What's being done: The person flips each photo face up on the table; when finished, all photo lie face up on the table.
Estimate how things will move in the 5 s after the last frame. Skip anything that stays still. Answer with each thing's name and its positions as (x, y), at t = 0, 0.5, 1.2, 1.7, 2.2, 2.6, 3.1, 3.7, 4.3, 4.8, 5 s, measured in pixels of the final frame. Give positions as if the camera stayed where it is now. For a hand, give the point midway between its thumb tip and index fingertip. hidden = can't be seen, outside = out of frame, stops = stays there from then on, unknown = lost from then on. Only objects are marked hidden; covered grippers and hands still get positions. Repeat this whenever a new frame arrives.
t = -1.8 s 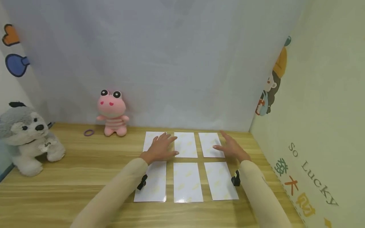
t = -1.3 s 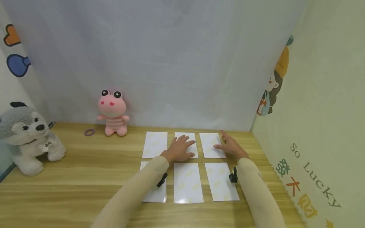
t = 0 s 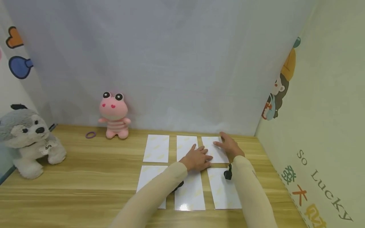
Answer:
potted plant photo: (215, 149) (215, 146) (218, 144) (217, 139) (216, 141) (215, 142) (217, 141) (216, 140) (212, 142) (211, 139) (209, 138)
left hand: (208, 158) (208, 159) (211, 156) (216, 150) (216, 150) (217, 150) (218, 146) (213, 141) (208, 137) (203, 131) (201, 129)
right hand: (213, 136) (214, 130) (217, 127) (220, 125) (220, 129) (219, 131) (219, 129) (218, 128) (217, 128) (217, 131) (217, 133)

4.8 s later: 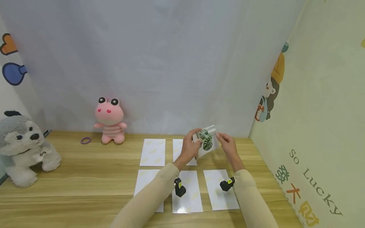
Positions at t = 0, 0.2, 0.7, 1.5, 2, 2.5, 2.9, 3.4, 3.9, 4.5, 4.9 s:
potted plant photo: (206, 141) (204, 140) (203, 140) (206, 149) (205, 150) (205, 147) (209, 148) (211, 148) stops
left hand: (198, 134) (196, 132) (194, 132) (196, 136) (195, 138) (195, 136) (198, 141) (202, 150) (203, 151) (203, 156) (203, 157)
right hand: (213, 133) (213, 135) (211, 139) (212, 138) (213, 138) (213, 144) (216, 145) (217, 145) (217, 146) (216, 148) (216, 149)

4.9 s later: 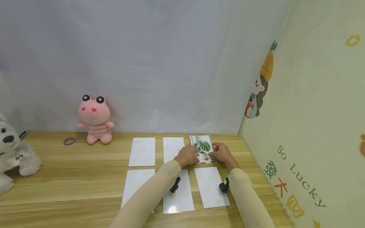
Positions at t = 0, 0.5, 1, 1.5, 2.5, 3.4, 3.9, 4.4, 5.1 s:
photo of a woman with pink blossoms: (173, 150) (173, 150) (173, 150) (173, 150) (173, 150) (175, 148) (176, 147) (176, 142) (176, 140)
left hand: (194, 155) (194, 156) (191, 149) (174, 150) (166, 157) (167, 157) (170, 152) (178, 148) (177, 139)
right hand: (207, 147) (207, 148) (207, 143) (195, 138) (179, 136) (176, 132) (180, 130) (182, 127) (182, 124)

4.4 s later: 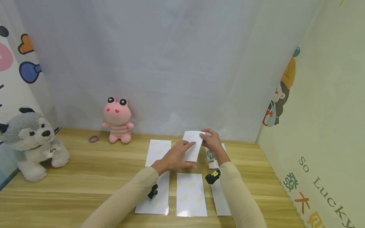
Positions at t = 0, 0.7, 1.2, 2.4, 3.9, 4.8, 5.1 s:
photo of a woman with pink blossoms: (192, 146) (192, 143) (189, 146) (185, 141) (188, 154) (185, 149) (186, 149)
left hand: (193, 152) (193, 142) (189, 141) (176, 132) (180, 139) (175, 135) (177, 136)
right hand: (197, 131) (197, 128) (195, 130) (196, 137) (195, 139) (193, 146) (194, 148)

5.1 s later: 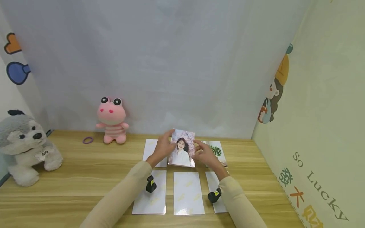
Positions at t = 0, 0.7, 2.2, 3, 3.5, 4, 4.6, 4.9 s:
photo of a woman with pink blossoms: (182, 148) (186, 151) (185, 153) (180, 156) stops
left hand: (173, 135) (179, 149) (180, 154) (153, 150) (149, 157) stops
right hand: (190, 147) (193, 147) (190, 151) (178, 139) (166, 139) (162, 138) stops

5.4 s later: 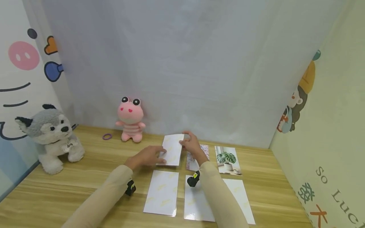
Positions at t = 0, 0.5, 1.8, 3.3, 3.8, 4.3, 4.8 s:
dark landscape photo: (172, 149) (176, 145) (176, 147) (172, 138) (172, 141) (174, 146) (172, 153)
left hand: (165, 155) (173, 153) (176, 143) (164, 132) (163, 134) (165, 137) (166, 136)

